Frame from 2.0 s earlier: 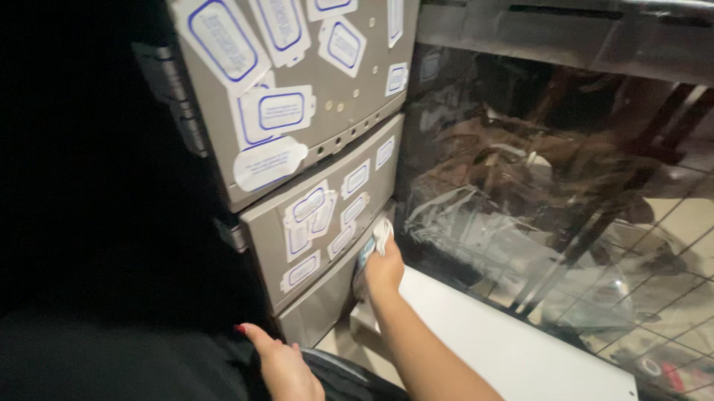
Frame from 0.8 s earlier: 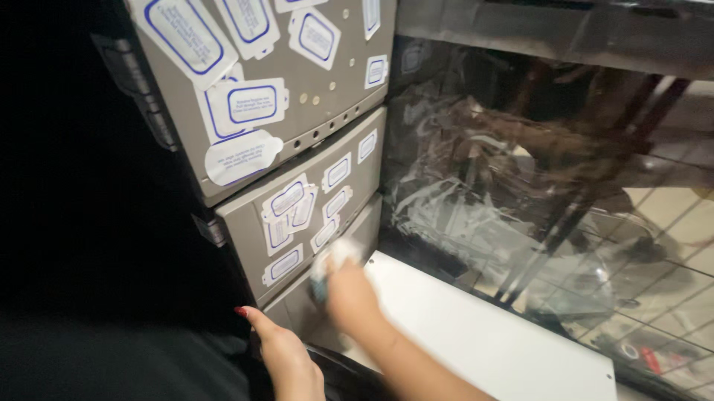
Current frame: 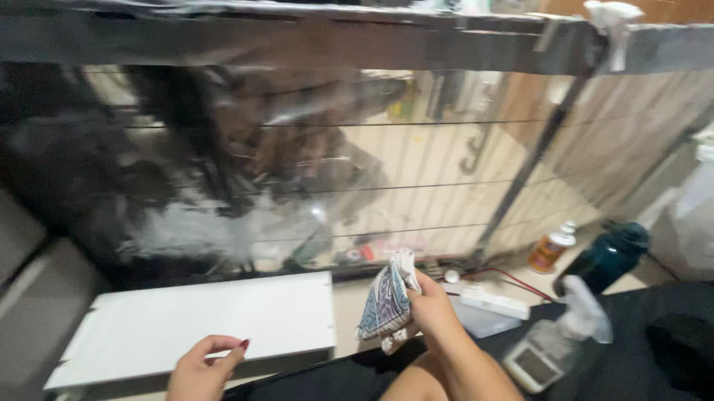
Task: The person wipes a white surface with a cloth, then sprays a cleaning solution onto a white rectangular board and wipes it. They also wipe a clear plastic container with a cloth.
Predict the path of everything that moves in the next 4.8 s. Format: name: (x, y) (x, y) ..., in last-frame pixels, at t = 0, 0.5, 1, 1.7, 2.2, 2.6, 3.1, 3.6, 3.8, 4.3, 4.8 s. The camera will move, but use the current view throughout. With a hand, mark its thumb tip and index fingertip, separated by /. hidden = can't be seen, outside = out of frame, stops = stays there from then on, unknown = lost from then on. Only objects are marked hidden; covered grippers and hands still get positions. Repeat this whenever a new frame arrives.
white cloth with blue and purple print: (388, 301) (376, 301) (408, 279) (441, 242) (448, 241) (433, 231) (388, 238) (374, 242) (374, 236) (401, 235) (365, 257)
translucent plastic case: (482, 319) (482, 319) (482, 319) (482, 319) (429, 309) (407, 258) (387, 255) (360, 224) (376, 269) (381, 256) (351, 248)
left hand: (243, 349)/(237, 347) (376, 299)/(372, 283) (389, 273)/(392, 277) (424, 271)/(433, 279) (412, 294)/(410, 297) (370, 260)/(375, 254) (338, 233)/(364, 227) (328, 228)/(354, 219) (335, 242)/(353, 233) (325, 240)/(349, 225) (297, 238)/(316, 222)
right hand: (403, 292)/(393, 273) (410, 280)/(406, 271) (428, 263)/(419, 264) (467, 240)/(463, 236) (472, 239)/(472, 236) (429, 246)/(440, 228) (391, 272)/(387, 250) (360, 271)/(370, 226) (365, 257)/(372, 221) (390, 237)/(396, 225) (355, 265)/(367, 245)

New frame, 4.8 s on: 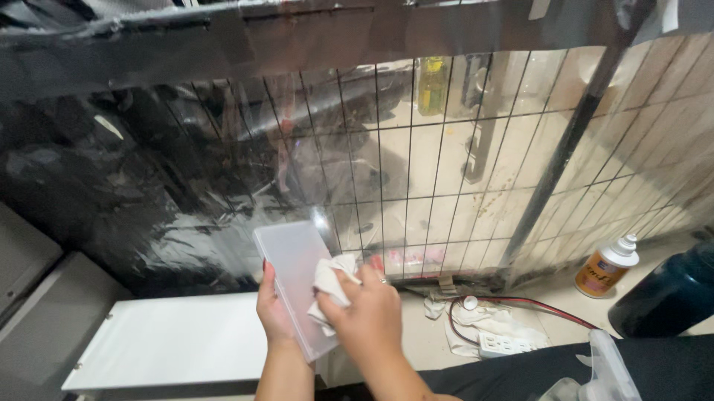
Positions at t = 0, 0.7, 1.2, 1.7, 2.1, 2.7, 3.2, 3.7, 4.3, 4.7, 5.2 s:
white cloth with blue and purple print: (332, 287) (314, 234) (295, 244) (281, 291) (341, 289) (346, 281) (293, 287) (277, 266) (289, 271) (310, 234) (324, 259)
translucent plastic case: (299, 284) (329, 342) (303, 331) (262, 267) (248, 282) (282, 257) (258, 249) (271, 310) (210, 287) (295, 316) (298, 323)
left hand: (263, 264)/(292, 243) (298, 281)/(325, 266) (267, 288)/(296, 261) (228, 269)/(265, 249) (196, 259)/(254, 225) (258, 250)/(264, 241) (263, 249)/(288, 239) (236, 268)/(283, 249) (180, 263)/(233, 228) (277, 286)/(315, 278) (307, 330)/(323, 310)
right hand: (317, 298)/(338, 273) (302, 259)/(311, 223) (277, 284)/(292, 248) (267, 333)/(274, 288) (353, 256)/(336, 258) (327, 277)/(327, 267) (281, 311)/(295, 259) (267, 297)/(274, 258) (282, 287)/(277, 252) (300, 243)/(311, 213) (324, 240)/(321, 239)

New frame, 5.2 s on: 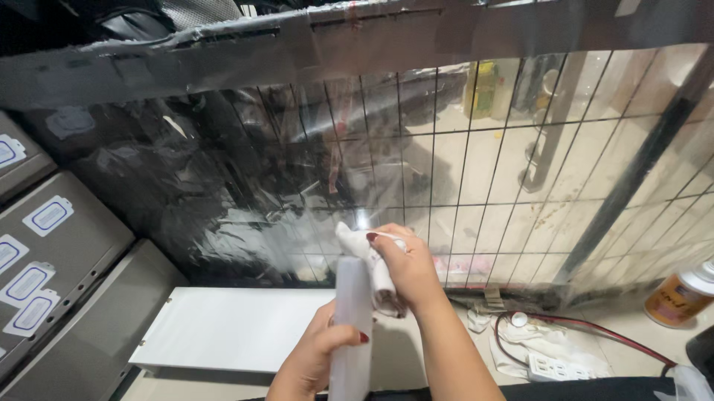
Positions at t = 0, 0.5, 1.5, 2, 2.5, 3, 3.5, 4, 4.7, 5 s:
white cloth with blue and purple print: (373, 263) (374, 297) (330, 287) (312, 261) (340, 254) (349, 306) (371, 338) (373, 319) (345, 328) (327, 333)
translucent plastic case: (351, 325) (329, 309) (309, 321) (336, 350) (349, 343) (268, 301) (296, 300) (310, 278) (282, 301) (265, 322)
left hand: (353, 334)/(369, 315) (296, 258)/(313, 258) (273, 271)/(307, 250) (298, 282)/(325, 261) (312, 291)/(339, 275) (199, 281)/(258, 234) (237, 276)/(298, 227) (279, 268)/(298, 261) (262, 332)/(270, 300) (237, 328)/(266, 300)
right hand: (374, 244)/(370, 243) (361, 260)/(351, 267) (360, 261)/(357, 229) (304, 282)/(307, 244) (332, 259)/(333, 237) (344, 291)/(348, 263) (343, 314)/(334, 298) (348, 300)/(349, 284) (321, 314)/(320, 297) (306, 331)/(316, 300)

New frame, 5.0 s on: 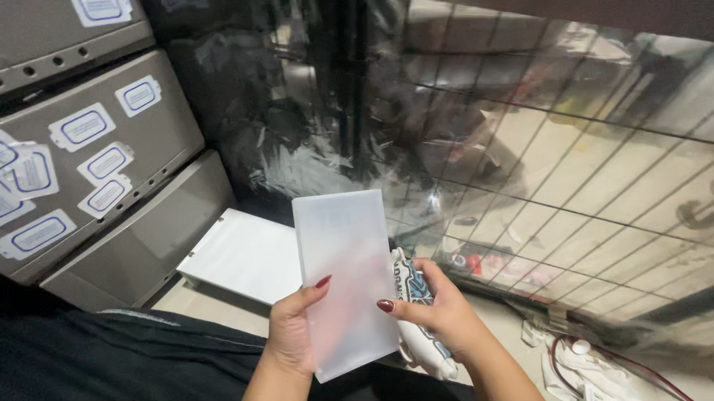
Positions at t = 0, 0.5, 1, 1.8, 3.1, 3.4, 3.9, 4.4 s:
white cloth with blue and purple print: (417, 317) (345, 284) (308, 312) (455, 268) (386, 300) (382, 312) (403, 293) (403, 293)
translucent plastic case: (346, 284) (313, 253) (289, 253) (287, 271) (300, 276) (314, 280) (325, 282) (322, 283)
left hand: (323, 283)/(350, 260) (293, 259)/(328, 239) (256, 260)/(311, 231) (224, 259)/(296, 219) (286, 256)/(302, 246) (308, 254)/(315, 251) (320, 258)/(327, 251) (311, 256)/(324, 249)
right hand: (390, 307)/(396, 275) (331, 313)/(365, 259) (323, 329)/(319, 298) (480, 230)/(451, 225) (397, 287)/(399, 272) (386, 288)/(385, 262) (345, 332)/(344, 284) (362, 316)/(347, 275)

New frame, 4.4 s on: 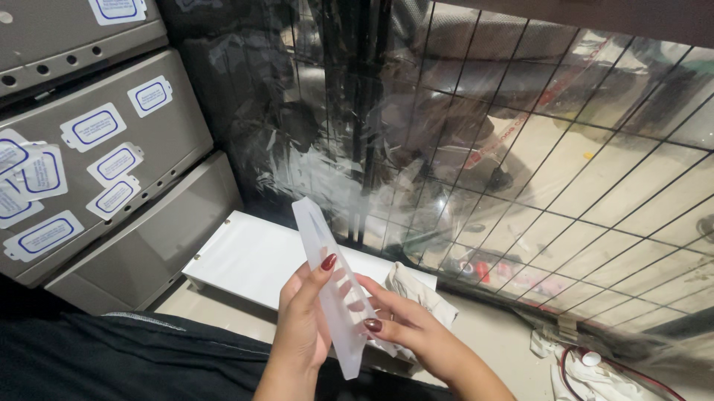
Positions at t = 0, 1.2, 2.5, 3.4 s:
white cloth with blue and purple print: (417, 301) (417, 301) (356, 272) (300, 298)
translucent plastic case: (335, 290) (399, 337) (326, 288) (293, 251)
left hand: (325, 262)/(337, 255) (380, 324)/(432, 329) (309, 264)/(336, 248) (254, 260)/(308, 228)
right hand: (376, 324)/(359, 282) (424, 261)/(444, 292) (377, 294)/(378, 250) (309, 335)/(304, 286)

